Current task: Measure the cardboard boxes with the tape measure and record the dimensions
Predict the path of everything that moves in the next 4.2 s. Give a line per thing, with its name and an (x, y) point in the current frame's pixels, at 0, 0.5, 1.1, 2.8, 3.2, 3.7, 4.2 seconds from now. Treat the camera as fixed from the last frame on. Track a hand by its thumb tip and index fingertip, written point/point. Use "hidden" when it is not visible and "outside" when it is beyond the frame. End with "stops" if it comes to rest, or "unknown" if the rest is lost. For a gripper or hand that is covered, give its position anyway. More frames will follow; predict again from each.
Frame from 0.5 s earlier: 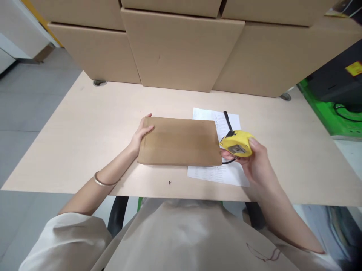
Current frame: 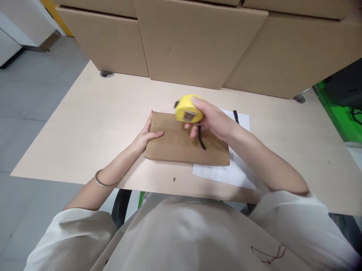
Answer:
yellow tape measure: (188, 110) (153, 112) (239, 116) (160, 117) (179, 122) (191, 130) (191, 130)
black pen: (236, 117) (236, 117) (236, 117) (236, 117) (236, 117) (240, 125) (262, 131)
left hand: (165, 132)/(157, 109) (166, 132)/(163, 119) (164, 131)/(152, 107) (164, 131)/(158, 109) (166, 130)/(153, 107) (165, 130)/(151, 109) (165, 129)/(150, 109)
right hand: (182, 96)/(183, 113) (136, 103)/(157, 115) (240, 104)/(237, 117) (152, 118)/(167, 118) (171, 132)/(175, 112) (240, 120)/(242, 128) (231, 132)/(242, 133)

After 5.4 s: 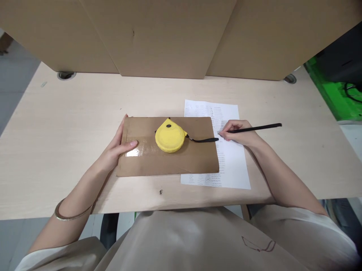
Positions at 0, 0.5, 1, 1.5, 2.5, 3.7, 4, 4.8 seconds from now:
black pen: (250, 129) (251, 129) (252, 129) (253, 129) (254, 129) (256, 128) stops

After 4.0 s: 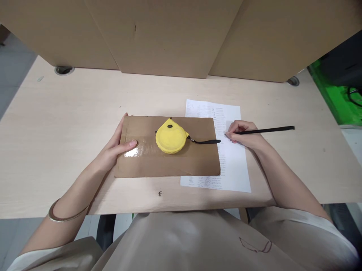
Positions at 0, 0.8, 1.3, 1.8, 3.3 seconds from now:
brown cardboard box: (169, 147) (169, 147) (169, 147) (170, 145) (171, 140)
yellow tape measure: (171, 137) (171, 137) (171, 137) (171, 137) (250, 108)
right hand: (218, 135)/(233, 136) (220, 136)/(234, 137) (219, 137)/(234, 137) (223, 132)/(239, 135) (248, 91)/(227, 107)

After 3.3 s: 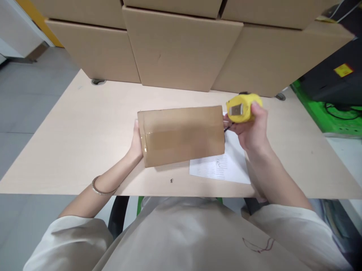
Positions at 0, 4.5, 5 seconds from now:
brown cardboard box: (182, 135) (187, 146) (187, 144)
yellow tape measure: (243, 108) (180, 105) (221, 110)
right hand: (241, 97)/(227, 110) (173, 94)/(181, 104) (222, 101)/(218, 109)

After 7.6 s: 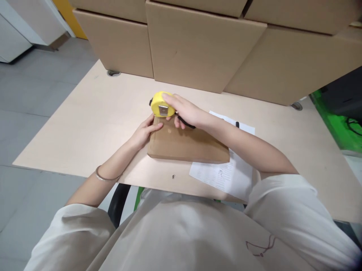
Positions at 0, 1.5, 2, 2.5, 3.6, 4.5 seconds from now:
yellow tape measure: (163, 105) (241, 120) (176, 111) (166, 122) (196, 129) (196, 129)
black pen: (238, 124) (238, 124) (238, 124) (238, 124) (236, 136) (262, 144)
left hand: (165, 123)/(165, 115) (161, 122)/(156, 104) (163, 123)/(160, 107) (170, 133)/(171, 116) (165, 130)/(162, 107) (164, 130)/(160, 109)
right hand: (155, 95)/(163, 107) (242, 110)/(236, 119) (167, 108)/(179, 114) (162, 131)/(159, 117) (231, 136)/(235, 143) (229, 142)/(238, 144)

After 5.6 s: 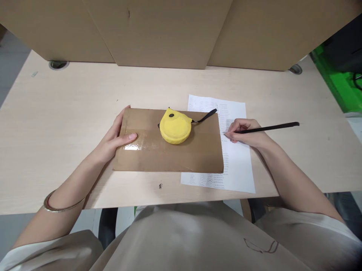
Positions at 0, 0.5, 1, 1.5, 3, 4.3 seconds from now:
right hand: (218, 136)/(233, 135) (218, 135)/(234, 136) (219, 135)/(234, 136) (219, 135)/(236, 136) (223, 135)/(237, 136) (227, 134)/(239, 137)

